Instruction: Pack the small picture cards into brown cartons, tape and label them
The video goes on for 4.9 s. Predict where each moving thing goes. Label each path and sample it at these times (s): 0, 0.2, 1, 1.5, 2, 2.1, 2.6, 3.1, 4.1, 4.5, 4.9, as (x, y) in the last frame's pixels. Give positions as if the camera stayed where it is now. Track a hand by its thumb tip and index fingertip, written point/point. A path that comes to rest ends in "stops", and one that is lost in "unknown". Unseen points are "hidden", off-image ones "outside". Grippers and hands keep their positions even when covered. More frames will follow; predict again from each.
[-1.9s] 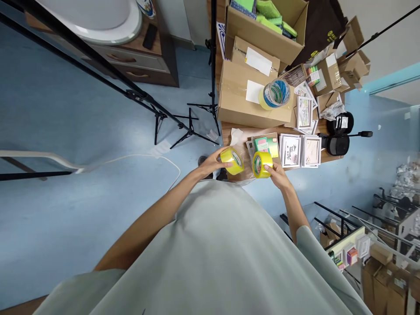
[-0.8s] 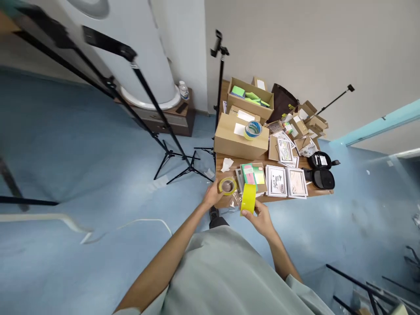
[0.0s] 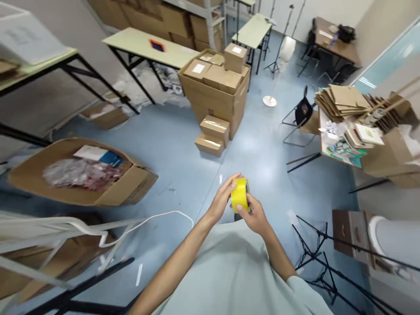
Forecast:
yellow packing tape roll: (240, 195) (203, 146) (42, 23) outside outside outside outside outside outside outside outside
left hand: (237, 181)/(242, 174) (199, 143)/(202, 134) (66, 43)/(23, 7) (65, 13)/outside outside outside outside outside outside outside outside
right hand: (236, 206)/(235, 204) (202, 154)/(203, 154) (25, 15)/(48, 32) outside outside outside outside outside outside outside outside

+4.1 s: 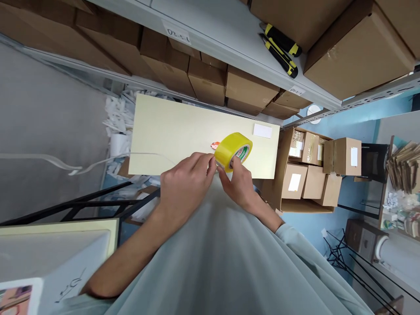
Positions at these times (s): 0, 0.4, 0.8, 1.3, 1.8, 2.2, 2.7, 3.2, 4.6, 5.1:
yellow packing tape roll: (234, 151) (228, 155) (229, 156) (227, 159) (232, 157) (224, 151) (218, 155) (217, 156) (209, 173) (190, 173)
left hand: (210, 160)/(213, 161) (205, 164)/(205, 169) (207, 166)/(206, 158) (204, 170)/(202, 175) (211, 170)/(210, 172) (212, 164)/(210, 167) (205, 163)/(206, 169) (207, 162)/(210, 167) (190, 162)/(187, 169) (161, 165)/(157, 168)
right hand: (217, 167)/(223, 163) (213, 170)/(220, 160) (212, 171)/(219, 162) (208, 175)/(217, 164) (215, 168)/(224, 156) (210, 168)/(216, 153) (204, 171)/(213, 155) (201, 175)/(208, 152) (207, 171)/(205, 175) (184, 170)/(191, 177)

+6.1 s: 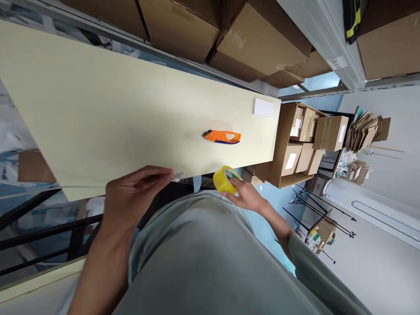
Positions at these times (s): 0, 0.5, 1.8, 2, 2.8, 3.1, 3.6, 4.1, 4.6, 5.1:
yellow packing tape roll: (227, 181) (245, 146) (223, 107) (222, 105) (216, 104) stops
orange and blue tape dispenser: (222, 136) (222, 136) (222, 136) (222, 136) (220, 138) (228, 129) (225, 122) (221, 120) (215, 119) (214, 118)
left hand: (177, 177)/(170, 172) (196, 137)/(191, 139) unknown
right hand: (222, 194)/(226, 187) (239, 154)/(241, 151) (225, 120)/(220, 111) (221, 119)/(217, 113) (222, 148)/(226, 143) (229, 138)/(233, 132) (229, 130)/(227, 119) (227, 127)/(226, 118) (222, 127)/(215, 116) (216, 127)/(214, 112)

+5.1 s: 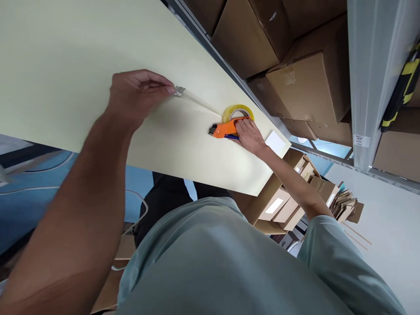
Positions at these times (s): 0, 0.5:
orange and blue tape dispenser: (227, 129) (245, 176)
left hand: (179, 93)/(173, 86) (264, 104)/(250, 96)
right hand: (225, 138)/(230, 125) (237, 194)/(231, 178)

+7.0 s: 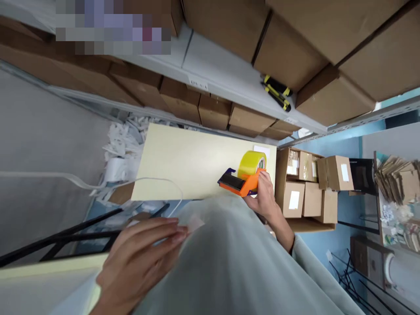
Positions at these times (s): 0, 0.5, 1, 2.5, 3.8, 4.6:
yellow packing tape roll: (252, 166) (261, 80) (245, 64) hidden hidden (247, 70)
orange and blue tape dispenser: (241, 181) (241, 82) (228, 64) (239, 76) stops
left hand: (182, 230)/(182, 227) (182, 63)/(184, 64) (184, 65)/(180, 56) unknown
right hand: (239, 189)/(244, 185) (240, 95)/(249, 92) (230, 77)/(240, 76) outside unknown

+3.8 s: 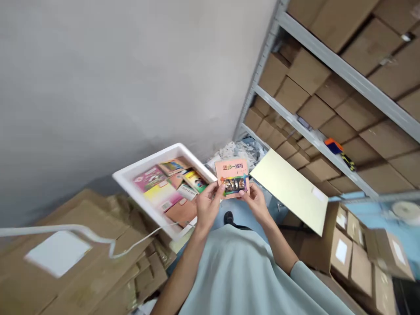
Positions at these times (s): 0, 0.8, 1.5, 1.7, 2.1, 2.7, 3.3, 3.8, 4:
small pink picture card booklet: (232, 178) (323, 172) (327, 161) (325, 159) (325, 155) (329, 159) (338, 160) (331, 160) (331, 162)
left hand: (225, 185)/(226, 182) (325, 173)/(317, 175) (325, 157)/(317, 158) (325, 156)/(317, 158) (323, 153)/(317, 155) (328, 155)/(320, 155) (336, 161)/(330, 161) (332, 162)/(329, 159) (330, 156)/(322, 158)
right hand: (241, 190)/(242, 190) (331, 179)/(324, 182) (335, 163)/(327, 164) (332, 160)/(324, 162) (334, 159)/(333, 158) (340, 161)/(329, 162) (342, 164)/(336, 163) (338, 164)/(333, 166) (339, 165)/(334, 167)

